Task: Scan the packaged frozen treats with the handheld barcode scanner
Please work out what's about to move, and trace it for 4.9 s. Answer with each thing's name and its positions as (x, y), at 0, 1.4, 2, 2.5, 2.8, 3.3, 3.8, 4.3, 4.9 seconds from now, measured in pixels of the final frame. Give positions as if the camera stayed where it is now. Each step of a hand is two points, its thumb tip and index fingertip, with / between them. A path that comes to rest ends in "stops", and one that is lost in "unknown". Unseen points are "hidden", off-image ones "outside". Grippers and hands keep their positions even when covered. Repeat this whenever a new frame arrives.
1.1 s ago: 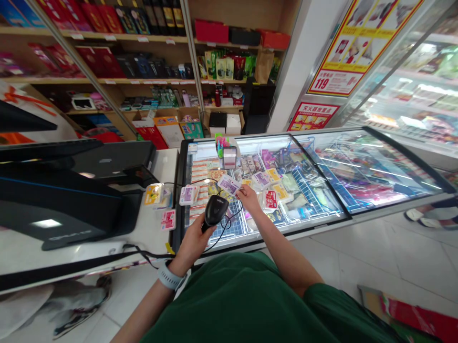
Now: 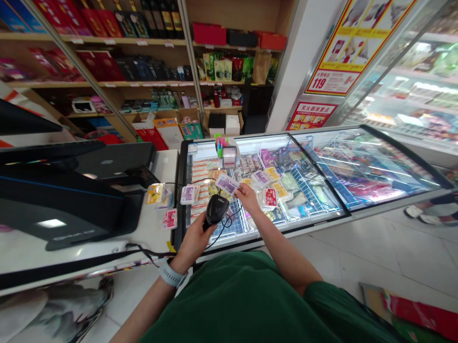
black handheld barcode scanner: (216, 210) (202, 213) (192, 217) (204, 212) (218, 210) (226, 208) (225, 207) (226, 207) (221, 205)
purple-label treat packet: (227, 184) (248, 184) (248, 184) (248, 184) (248, 184) (248, 184) (248, 184) (248, 184) hidden
purple-label treat packet: (188, 194) (188, 194) (186, 194) (211, 190) (234, 186) (238, 184) (237, 183) (238, 185) (245, 186)
left hand: (216, 224)/(214, 211) (201, 229)/(201, 215) (191, 233)/(191, 219) (203, 228)/(202, 214) (216, 225)/(215, 213) (223, 223)/(223, 210) (222, 223)/(223, 209) (223, 222)/(224, 208) (216, 220)/(218, 206)
right hand: (235, 191)/(235, 188) (216, 195)/(217, 195) (186, 200)/(188, 186) (216, 190)/(218, 189) (238, 192)/(241, 191) (243, 191)/(248, 192) (242, 192)/(246, 192) (242, 192)/(246, 192) (244, 191)/(248, 196)

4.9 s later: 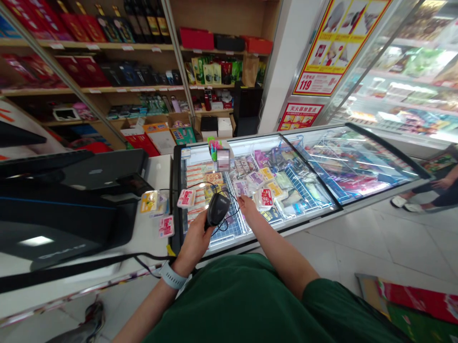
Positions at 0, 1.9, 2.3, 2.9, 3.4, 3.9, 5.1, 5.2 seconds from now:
black handheld barcode scanner: (218, 209) (215, 209) (224, 206) (226, 208) (228, 208) (227, 209) (208, 215) (207, 216)
red-label treat packet: (186, 198) (216, 194) (235, 190) (235, 188) stops
left hand: (214, 224)/(214, 209) (213, 223)/(213, 209) (221, 221)/(221, 208) (222, 222)/(222, 210) (223, 223)/(224, 210) (224, 224)/(224, 211) (204, 231)/(206, 215) (203, 233)/(204, 216)
right hand: (240, 193)/(244, 197) (221, 197)/(223, 192) (243, 193)/(246, 190) (244, 191)/(246, 188) (244, 190)/(247, 187) (244, 191)/(247, 188) (195, 198)/(195, 194) unknown

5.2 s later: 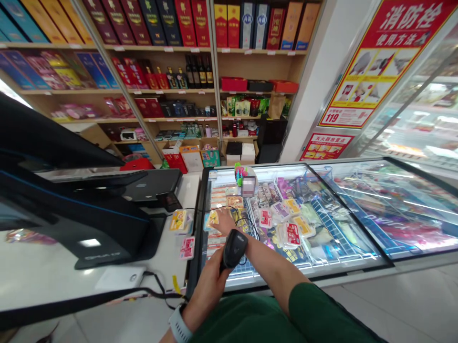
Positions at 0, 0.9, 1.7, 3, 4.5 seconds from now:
black handheld barcode scanner: (234, 248) (246, 243) (252, 242) (253, 240) (244, 239)
yellow-label treat packet: (217, 220) (242, 222) (262, 215) (260, 217) (266, 216)
left hand: (229, 266)/(232, 246) (242, 260)/(243, 243) (249, 259)/(249, 241) (249, 257)/(249, 240) (241, 256)/(240, 239)

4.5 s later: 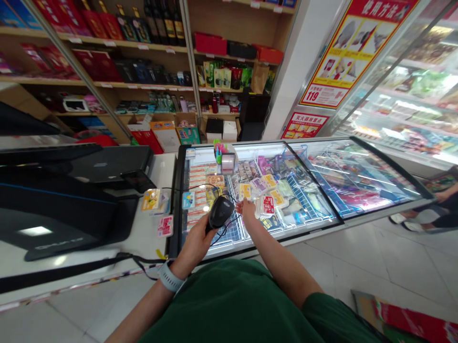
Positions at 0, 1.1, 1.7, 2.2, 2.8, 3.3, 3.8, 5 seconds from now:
black handheld barcode scanner: (220, 212) (200, 216) (213, 216) (223, 213) (226, 208) (228, 207) (228, 209) (221, 213)
blue-label treat packet: (188, 199) hidden (212, 193) (236, 187) (238, 182) (239, 182) (238, 182) (244, 191)
left hand: (217, 227)/(217, 212) (196, 233)/(198, 219) (209, 232)/(210, 216) (220, 228)/(220, 213) (223, 222)/(224, 210) (224, 221)/(225, 208) (224, 222)/(225, 209) (217, 228)/(217, 213)

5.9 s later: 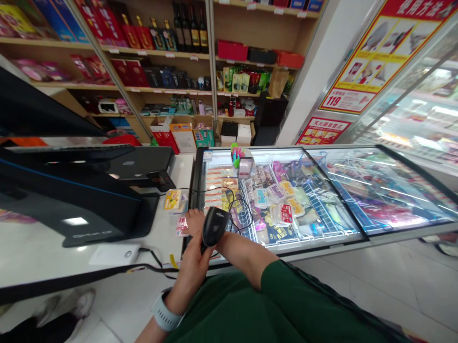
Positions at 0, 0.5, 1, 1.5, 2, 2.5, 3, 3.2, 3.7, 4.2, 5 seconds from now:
black handheld barcode scanner: (215, 226) (218, 220) (238, 217) (250, 218) (248, 218) (244, 216) (248, 218) (249, 218) (250, 218) (245, 219) (227, 216)
red-label treat packet: (189, 229) (188, 230) (228, 213) (265, 197) (261, 195) (257, 193) (266, 196) stops
left hand: (213, 242)/(211, 230) (217, 234)/(213, 219) (237, 233)/(235, 219) (245, 235)/(246, 219) (243, 233)/(244, 218) (241, 231)/(241, 217) (244, 233)/(245, 219) (244, 234)/(245, 220) (246, 234)/(247, 220) (243, 234)/(241, 220) (226, 233)/(224, 219)

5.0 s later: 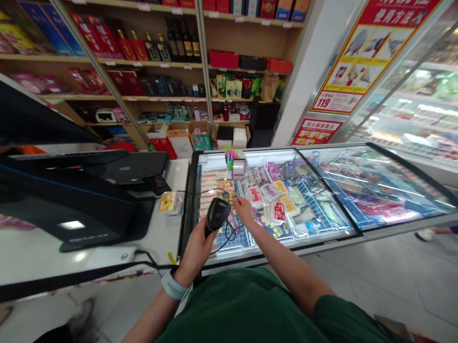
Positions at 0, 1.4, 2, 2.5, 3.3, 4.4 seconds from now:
black handheld barcode scanner: (218, 213) (199, 224) (234, 220) (244, 219) (243, 217) (230, 220)
yellow-label treat packet: (167, 201) (170, 198) (251, 190) (256, 190) (253, 189) (270, 191)
left hand: (216, 229)/(215, 216) (200, 240)/(197, 229) (231, 235)/(232, 221) (240, 234)/(242, 219) (241, 231)/(241, 219) (228, 235)/(229, 221)
right hand: (235, 199)/(233, 203) (179, 201)/(177, 199) (256, 199)/(257, 195) (263, 199)/(264, 195) (260, 198)/(260, 194) (271, 193)/(275, 190)

